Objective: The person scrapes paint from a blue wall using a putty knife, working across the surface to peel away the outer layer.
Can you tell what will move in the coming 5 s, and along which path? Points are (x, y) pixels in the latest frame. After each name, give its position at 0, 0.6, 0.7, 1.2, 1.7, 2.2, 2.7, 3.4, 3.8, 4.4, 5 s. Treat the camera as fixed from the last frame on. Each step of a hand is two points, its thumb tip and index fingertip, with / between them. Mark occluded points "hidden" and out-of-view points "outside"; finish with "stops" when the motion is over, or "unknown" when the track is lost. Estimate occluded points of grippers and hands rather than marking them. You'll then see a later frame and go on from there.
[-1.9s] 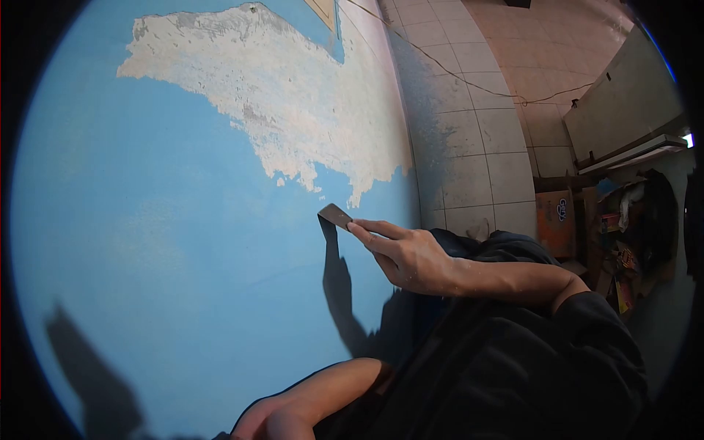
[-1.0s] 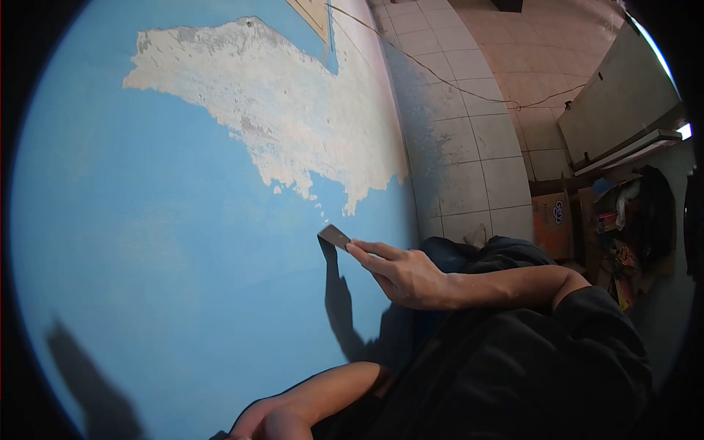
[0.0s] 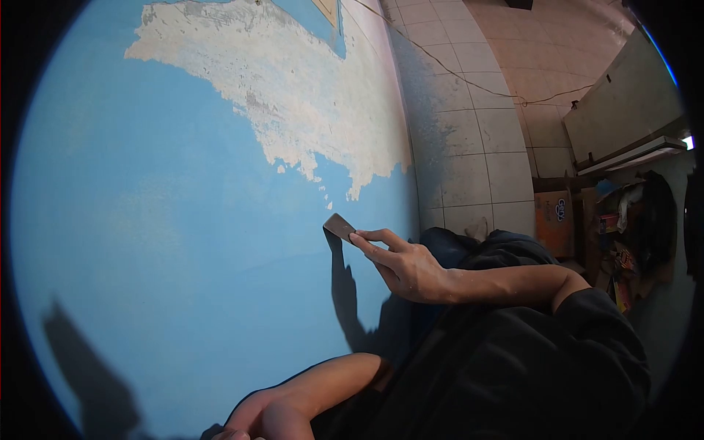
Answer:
metal putty knife: (344, 230) (345, 214) (345, 216) (344, 205) (341, 185) (343, 210) (341, 195) (341, 176) (343, 184) (344, 200) (341, 196)
right hand: (376, 261)/(353, 235) (375, 244)/(353, 217) (376, 249)/(354, 222) (376, 231)/(353, 204) (372, 224)/(350, 197) (374, 237)/(351, 209) (372, 229)/(348, 201) (371, 211)/(348, 184) (371, 219)/(351, 194) (372, 229)/(352, 205) (369, 217)/(350, 193)

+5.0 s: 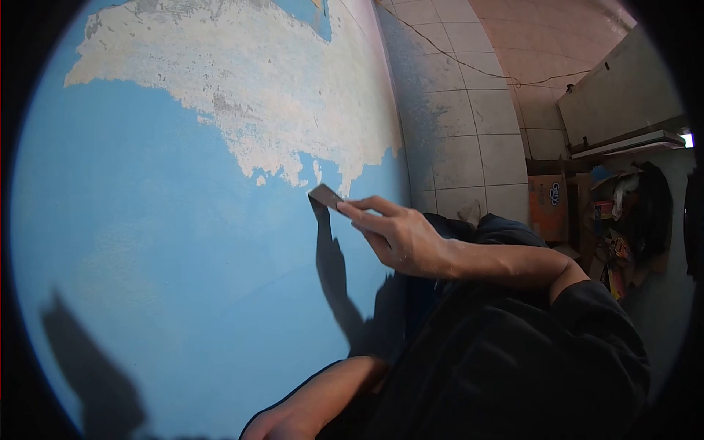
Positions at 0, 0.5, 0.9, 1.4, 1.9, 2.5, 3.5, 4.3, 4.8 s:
metal putty knife: (331, 199) (326, 162) (323, 164) (326, 196) (317, 160) (320, 194) (321, 196) (327, 185) (321, 170)
right hand: (363, 220)/(340, 196) (356, 198)/(334, 171) (356, 199)/(332, 173) (361, 218)/(336, 192) (353, 201)/(328, 172) (359, 224)/(331, 196) (358, 228)/(332, 195) (370, 228)/(345, 190) (360, 223)/(341, 191)

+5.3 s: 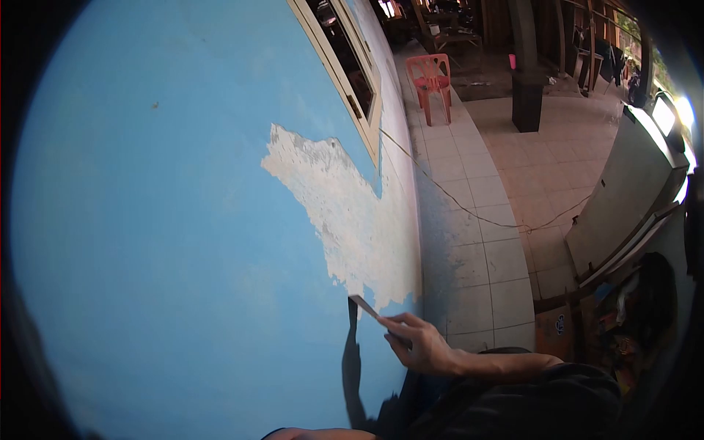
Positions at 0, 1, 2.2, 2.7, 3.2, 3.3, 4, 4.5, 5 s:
metal putty knife: (370, 311) (370, 327) (372, 301) (370, 324) (370, 309) (369, 319) (367, 314) (370, 324) (378, 296)
right hand: (389, 333)/(380, 312) (390, 353)/(379, 332) (388, 331)/(379, 314) (392, 348)/(379, 329) (388, 339)/(378, 322) (388, 347)/(377, 329) (387, 347)/(376, 327) (391, 349)/(379, 330) (391, 325)/(384, 309)

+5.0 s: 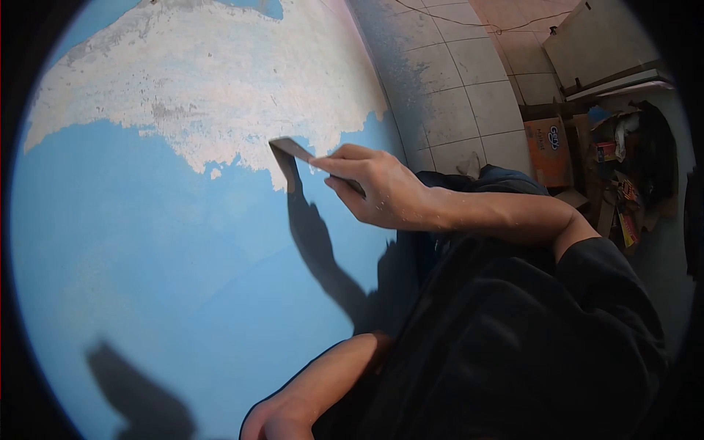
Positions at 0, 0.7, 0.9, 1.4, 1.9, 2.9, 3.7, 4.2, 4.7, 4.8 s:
metal putty knife: (300, 153) (314, 183) (317, 196) (316, 193) (315, 191) (314, 193) (319, 193) (306, 189) stops
right hand: (337, 188)/(317, 169) (349, 217)/(329, 197) (354, 226)/(333, 204) (353, 227)/(331, 204) (354, 226)/(331, 203) (351, 224)/(331, 202) (364, 220)/(333, 190) (357, 220)/(322, 186) (364, 222)/(319, 196) (364, 222)/(320, 196)

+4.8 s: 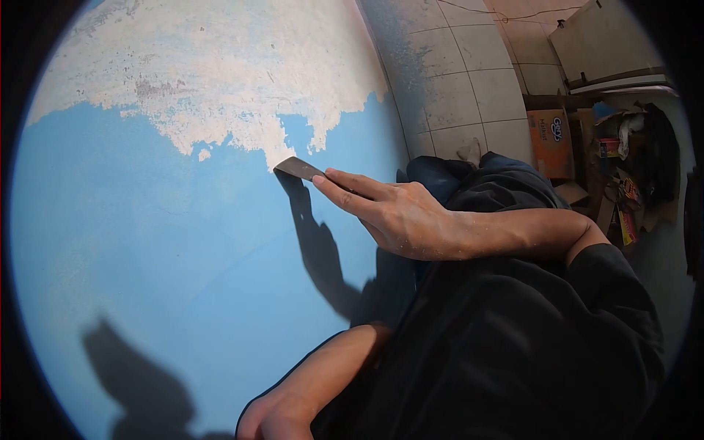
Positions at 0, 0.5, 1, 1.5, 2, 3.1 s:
metal putty knife: (306, 172) (303, 149) (307, 150) (312, 161) (304, 129) (309, 149)
right hand: (366, 207)/(320, 179) (350, 189)/(314, 156) (354, 184)/(317, 149) (358, 193)/(321, 161) (346, 165)/(311, 138) (349, 176)/(322, 153)

